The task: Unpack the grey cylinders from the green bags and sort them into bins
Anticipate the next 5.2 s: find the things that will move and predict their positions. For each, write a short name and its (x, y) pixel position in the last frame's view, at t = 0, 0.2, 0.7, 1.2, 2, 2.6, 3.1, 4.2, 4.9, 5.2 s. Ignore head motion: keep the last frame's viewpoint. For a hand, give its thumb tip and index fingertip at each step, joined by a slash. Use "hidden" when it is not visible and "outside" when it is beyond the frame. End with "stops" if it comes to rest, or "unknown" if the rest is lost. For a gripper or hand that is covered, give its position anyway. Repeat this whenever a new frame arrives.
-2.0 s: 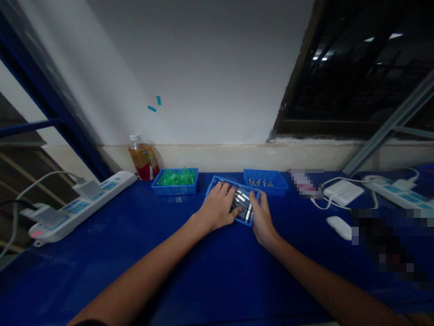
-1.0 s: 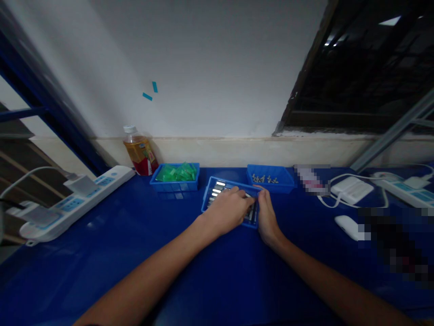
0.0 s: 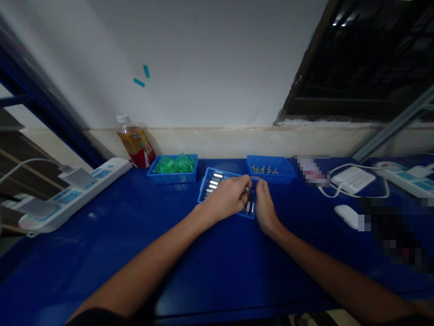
batch of grey cylinders: (225, 190) (229, 194) (230, 192) (229, 191) (230, 194) (230, 194) (234, 195) (224, 185) (222, 187) (221, 186)
left hand: (245, 196)/(250, 194) (237, 192)/(244, 193) (244, 199)/(246, 188) (246, 200)/(248, 190) (242, 200)/(248, 190) (245, 201)/(239, 196) (245, 198)/(244, 188) (252, 199)/(249, 193) (252, 203)/(247, 200) (251, 204)/(246, 201)

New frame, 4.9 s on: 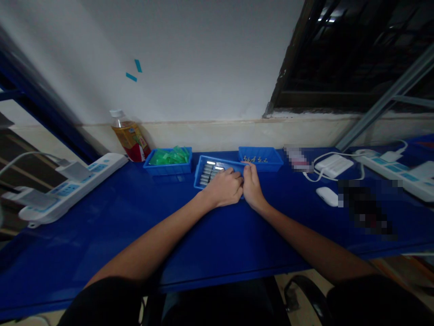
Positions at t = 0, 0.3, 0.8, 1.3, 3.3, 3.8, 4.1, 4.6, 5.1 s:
blue plastic bin: (221, 177) (221, 177) (225, 173) (228, 173) (218, 157) stops
blue plastic bin: (260, 158) (260, 158) (260, 158) (260, 158) (260, 158) (260, 158) (260, 158) (260, 158) (260, 170)
batch of grey cylinders: (216, 176) (215, 175) (217, 171) (221, 169) (196, 191) stops
batch of small metal parts: (256, 159) (256, 159) (256, 159) (256, 159) (256, 159) (256, 159) (256, 159) (256, 159) (260, 170)
left hand: (242, 187)/(238, 185) (242, 188)/(238, 187) (215, 193)/(210, 196) (204, 181)/(201, 182) unknown
right hand: (248, 167)/(242, 163) (248, 166)/(241, 163) (253, 163)/(247, 161) (248, 169)/(249, 162) (227, 147)/(233, 145) (247, 206)/(242, 198) (247, 208)/(242, 200) (256, 169)/(259, 162) (270, 171)/(272, 169)

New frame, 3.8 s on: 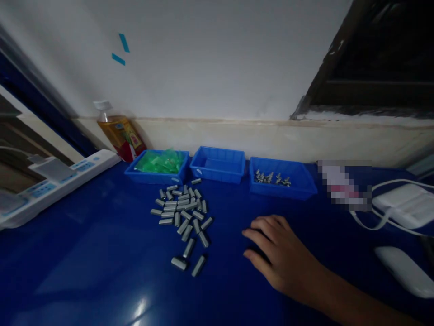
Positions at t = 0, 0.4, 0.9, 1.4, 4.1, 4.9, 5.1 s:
blue plastic bin: (281, 178) (281, 178) (281, 178) (277, 194) (125, 175) (278, 168) (287, 174)
batch of small metal parts: (273, 178) (273, 178) (273, 178) (277, 194) hidden (187, 181) (190, 193)
right hand: (249, 252)/(242, 236) (247, 254)/(243, 237) (270, 194)/(276, 181) (291, 198)/(296, 195) (157, 195)/(137, 176) (289, 170)/(305, 151) (296, 174)/(298, 162)

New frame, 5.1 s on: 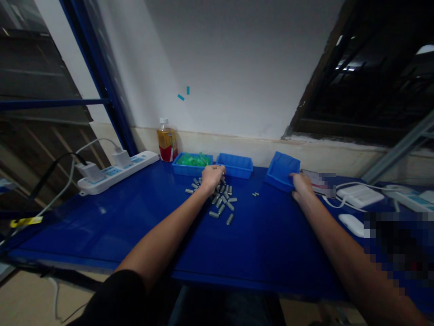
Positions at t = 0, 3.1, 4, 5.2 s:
bunch of green bags: (193, 160) (199, 165) (225, 173) (225, 193)
left hand: (225, 168)/(225, 173) (206, 162)/(200, 165) (227, 181)/(224, 172) (212, 167)/(213, 160)
right hand: (289, 173)/(289, 166) (216, 209)/(214, 190) (217, 210)/(217, 197) (247, 164)/(248, 161)

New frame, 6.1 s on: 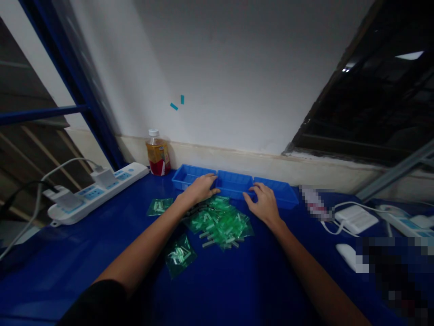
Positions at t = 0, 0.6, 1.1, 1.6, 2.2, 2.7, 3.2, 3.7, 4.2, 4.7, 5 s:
small green bag: hidden hidden (222, 208) (239, 174) (214, 154) (219, 161) (198, 176) (201, 180) (192, 177) stops
small green bag: hidden hidden hidden hidden hidden hidden hidden (211, 205) (264, 180) (257, 186) (257, 184)
left hand: (219, 191)/(219, 178) (225, 192)/(220, 176) (224, 209)/(225, 209) (231, 178)/(232, 182) (212, 160)/(212, 161) (214, 155)/(212, 169) (199, 176)/(196, 171) (204, 183)/(207, 187) (217, 190)/(221, 184) (215, 191)/(218, 187) (215, 190)/(218, 186)
right hand: (246, 194)/(249, 191) (248, 197)/(251, 195) (251, 200)/(249, 202) (241, 161)/(234, 175) (226, 172)/(221, 157) (233, 171)/(220, 161) (219, 209)/(215, 200) (215, 210)/(212, 210) (266, 177)/(268, 178) (259, 180)/(261, 181) (261, 179)/(262, 179)

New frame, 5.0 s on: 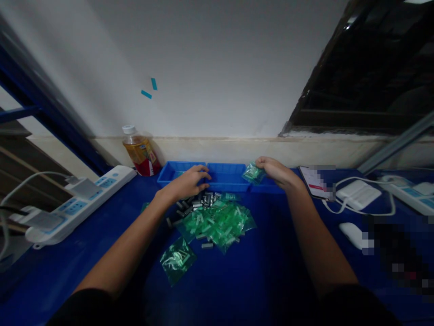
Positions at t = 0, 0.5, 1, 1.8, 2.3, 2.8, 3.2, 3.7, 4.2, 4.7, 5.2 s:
small green bag: (254, 173) (222, 161) (184, 158) (188, 170) hidden hidden hidden hidden hidden hidden hidden
small green bag: (231, 197) (231, 197) (229, 197) (227, 187) (208, 158) (223, 158) (191, 162) (177, 177) (177, 177) hidden hidden
small green bag: (178, 260) (178, 260) (178, 260) (178, 260) (178, 260) (178, 260) (178, 260) (178, 260) (173, 253) (202, 186) (216, 169)
left hand: (209, 185)/(212, 180) (217, 166)/(218, 159) (178, 158)/(181, 155) (188, 168)/(191, 167) (211, 158)/(212, 165) (215, 172)/(219, 159) (187, 160)/(185, 164) (173, 164)/(167, 160) (183, 177)/(176, 177) (209, 179)/(204, 207) (219, 176)/(217, 172)
right hand: (258, 167)/(259, 167) (233, 161)/(228, 164) (230, 201)/(231, 203) (225, 191)/(229, 199) (214, 184)/(206, 173) (228, 160)/(222, 168) (216, 179)/(203, 164) (181, 287)/(177, 258) (177, 272)/(179, 269) (212, 184)/(210, 186) (232, 159)/(226, 179)

